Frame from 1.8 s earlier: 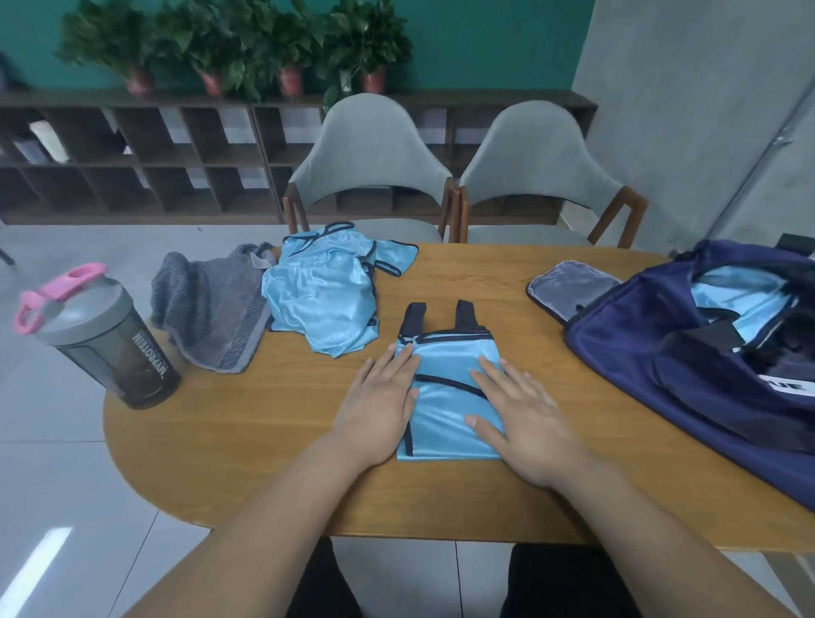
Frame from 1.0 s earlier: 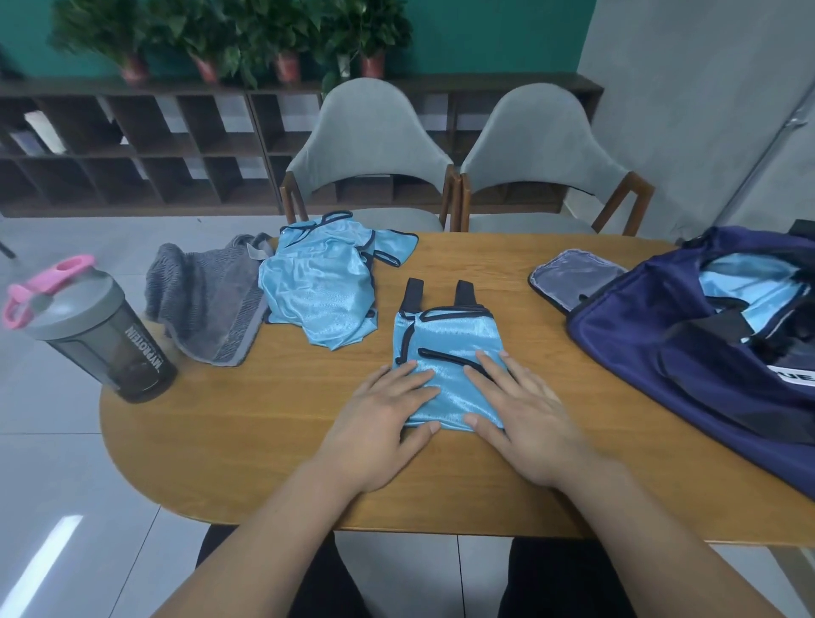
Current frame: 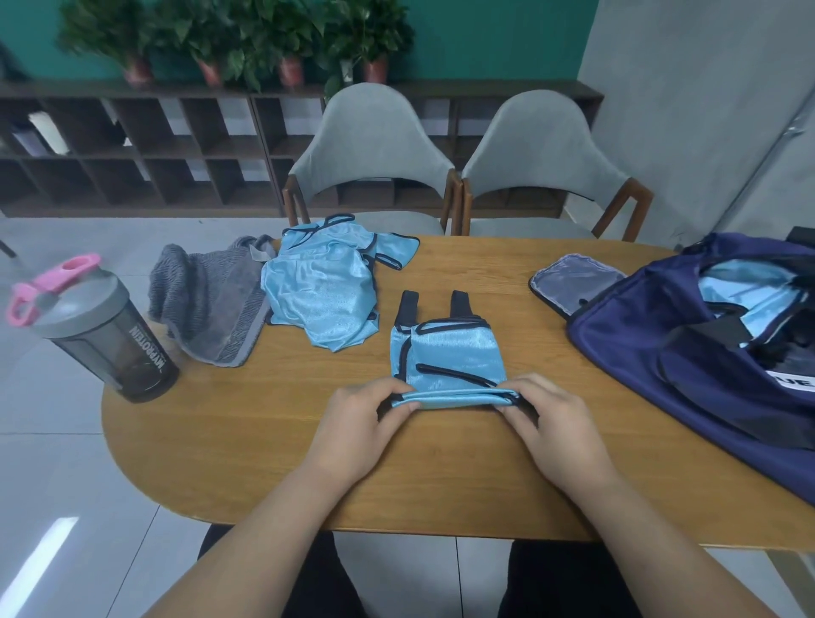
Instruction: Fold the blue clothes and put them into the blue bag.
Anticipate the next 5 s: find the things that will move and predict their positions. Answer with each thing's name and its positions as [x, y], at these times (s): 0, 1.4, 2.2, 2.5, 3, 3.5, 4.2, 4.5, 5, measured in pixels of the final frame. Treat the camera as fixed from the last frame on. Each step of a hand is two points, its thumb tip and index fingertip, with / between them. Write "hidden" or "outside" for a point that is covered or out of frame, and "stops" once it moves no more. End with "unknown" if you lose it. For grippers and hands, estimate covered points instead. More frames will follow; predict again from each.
light blue folded vest with black straps: [448, 366] [447, 377] [454, 379] [453, 374] [446, 373] [438, 373] [441, 389] [442, 382] [453, 380]
left hand: [415, 401]/[411, 389] [412, 344]/[407, 347] [447, 381]/[437, 337] [446, 376]/[428, 331] [438, 376]/[413, 331] [432, 374]/[412, 331] [391, 355]/[375, 341] [388, 361]/[392, 363] [442, 352]/[421, 370]
right hand: [501, 407]/[495, 390] [480, 344]/[476, 351] [487, 345]/[482, 331] [481, 338]/[489, 321] [461, 370]/[473, 329] [450, 359]/[445, 320] [455, 353]/[465, 363] [479, 356]/[476, 363] [487, 362]/[481, 363]

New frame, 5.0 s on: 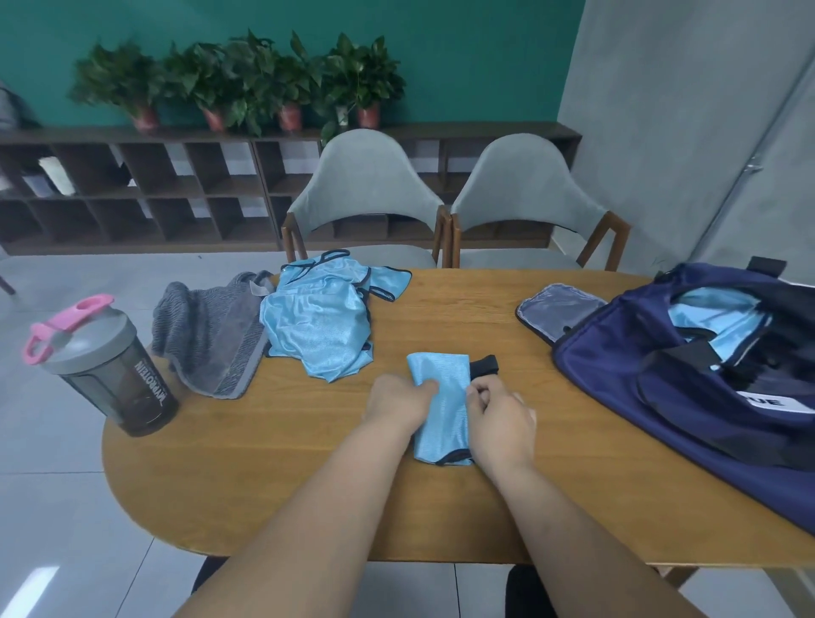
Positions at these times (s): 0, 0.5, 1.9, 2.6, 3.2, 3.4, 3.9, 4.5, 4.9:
light blue folded vest with black straps: [444, 406] [456, 401] [724, 350] [683, 320] [686, 320] [674, 328] [696, 316] [676, 319] [665, 315]
left hand: [434, 380]/[413, 398] [449, 371]/[445, 377] [754, 337]/[723, 292] [668, 335]/[694, 301] [684, 335]/[699, 286] [684, 336]/[699, 287] [675, 345]/[708, 294] [677, 343]/[713, 295] [665, 347]/[702, 304]
right hand: [477, 389]/[470, 390] [496, 380]/[515, 372] outside [774, 286]/[775, 277] [752, 311]/[770, 297] [745, 292]/[748, 281] [685, 323]/[688, 307] [683, 311]/[692, 297] [691, 297]/[698, 284]

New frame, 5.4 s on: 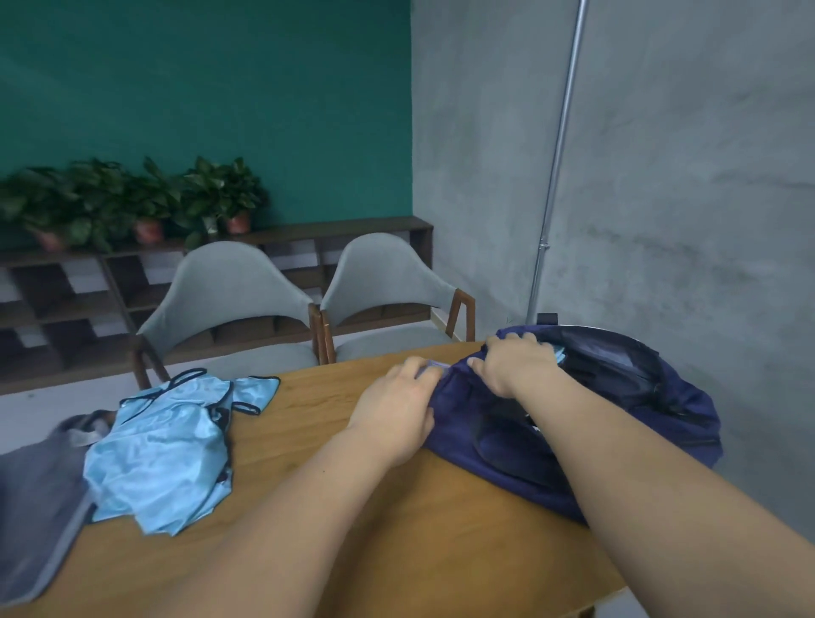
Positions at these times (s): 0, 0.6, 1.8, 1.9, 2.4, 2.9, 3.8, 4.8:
light blue sports vest with black trim: [162, 461] [162, 461] [194, 457] [204, 459] [209, 452] [193, 430] [292, 460] [320, 460]
light blue sports vest with black trim: [248, 394] [248, 394] [248, 394] [248, 394] [248, 394] [223, 407] [166, 438] [140, 454]
left hand: [428, 405]/[438, 366] [260, 482]/[269, 436] [170, 535]/[155, 489] [174, 533]/[154, 489] [175, 535]/[169, 501] [173, 532]/[140, 489] [227, 525]/[219, 478] [212, 524]/[206, 516]
right hand: [471, 357]/[494, 347] [301, 421]/[327, 396] [249, 457]/[236, 456] [262, 455]/[250, 452] [221, 496]/[214, 477] [181, 368]/[193, 382] [250, 504]/[263, 477] [277, 479]/[292, 454]

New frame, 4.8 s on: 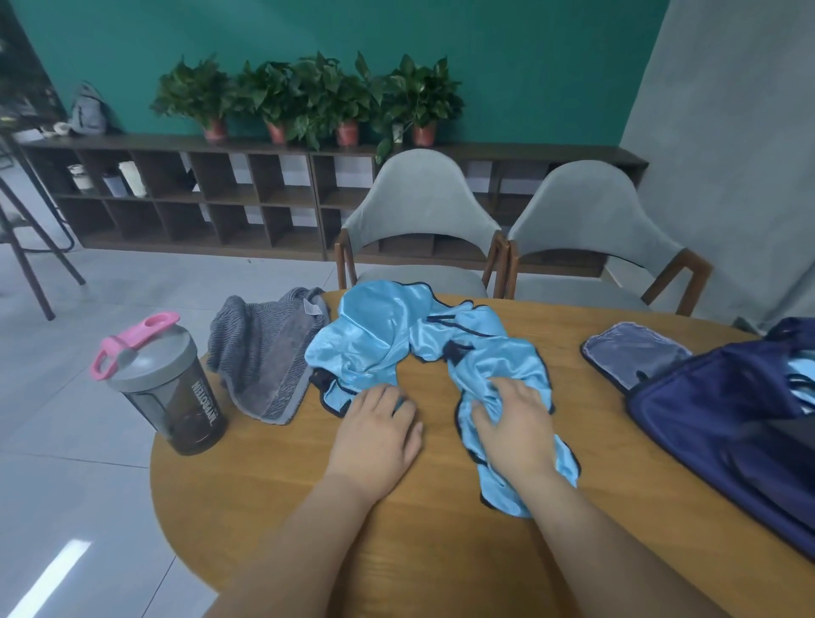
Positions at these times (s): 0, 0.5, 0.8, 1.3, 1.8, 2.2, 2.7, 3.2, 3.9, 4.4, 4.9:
light blue sports vest with black trim: [502, 395] [478, 431] [504, 439] [521, 444] [495, 472] [497, 482] [541, 471] [531, 497] [503, 512] [520, 513] [516, 515]
light blue sports vest with black trim: [365, 338] [377, 350] stops
left hand: [420, 422]/[411, 412] [425, 431]/[430, 408] [481, 447]/[477, 411] [452, 452]/[447, 443] [460, 436]/[456, 438] [454, 450]/[452, 420] [439, 415]/[437, 411] [421, 419]/[420, 399] [406, 404]/[411, 396] [392, 401]/[403, 398] [400, 395]/[401, 386]
right hand: [476, 402]/[490, 383] [502, 392]/[493, 393] [520, 396]/[513, 400] [608, 414]/[603, 412] [520, 418]/[529, 453] [460, 421]/[476, 387] [618, 329]/[616, 328] [603, 398]/[597, 393] [506, 421]/[488, 408] [584, 344]/[594, 357] [557, 387]/[539, 397]

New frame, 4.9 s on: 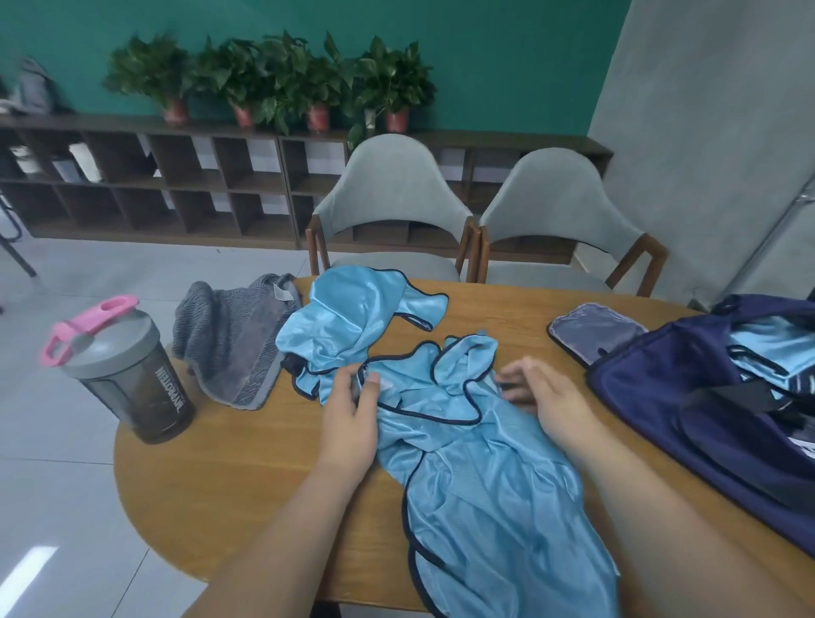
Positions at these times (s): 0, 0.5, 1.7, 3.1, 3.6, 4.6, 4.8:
light blue sports vest with black trim: [484, 484] [474, 500] [507, 439] [489, 408] [482, 395] [507, 371] [505, 372]
left hand: [372, 376]/[373, 367] [391, 401]/[386, 367] [492, 244]/[496, 228] [453, 459]/[453, 413] [430, 421]/[425, 397] [456, 455]/[452, 445] [477, 453]/[487, 411]
right hand: [523, 363]/[507, 373] [472, 401]/[480, 375] [536, 279]/[543, 248] [470, 436]/[472, 393] [505, 406]/[505, 418] [584, 405]/[588, 392] [538, 432]/[524, 385]

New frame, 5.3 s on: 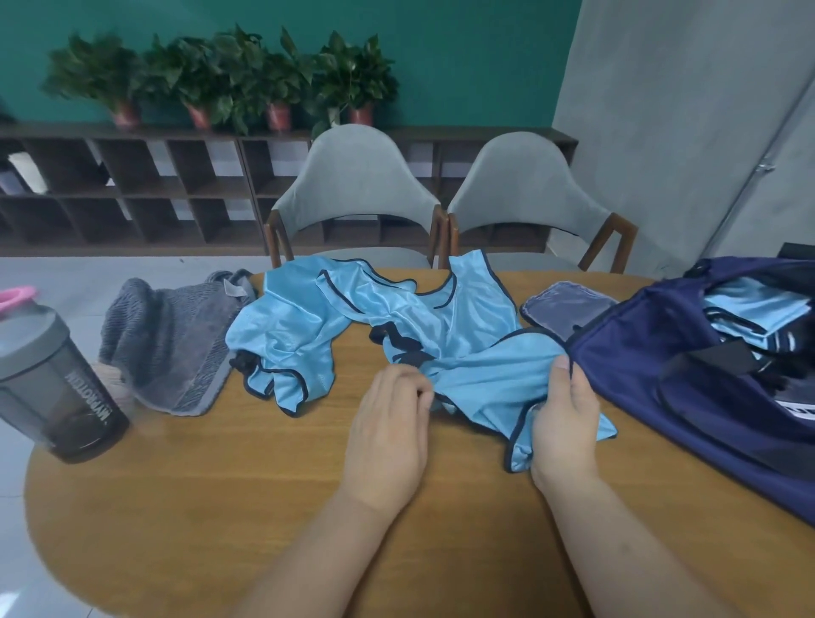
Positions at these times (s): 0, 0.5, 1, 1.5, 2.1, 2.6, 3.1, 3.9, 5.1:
light blue sports vest with black trim: [484, 357] [479, 360] [500, 337] [475, 380] [453, 304] [459, 276] [443, 301] [450, 401] [419, 375]
left hand: [422, 390]/[426, 392] [378, 357]/[386, 347] [410, 457]/[426, 436] [395, 444]/[394, 437] [357, 235]/[362, 221] [321, 156]/[323, 136] [381, 248]/[401, 221] [420, 426]/[435, 401] [276, 347]/[302, 338]
right hand: [564, 357]/[544, 348] [581, 360]/[568, 352] [563, 213]/[538, 215] [407, 462]/[406, 438] [521, 274]/[511, 249] [584, 240]/[566, 222] [565, 221]/[548, 213] [472, 431]/[495, 412] [522, 432]/[503, 419]

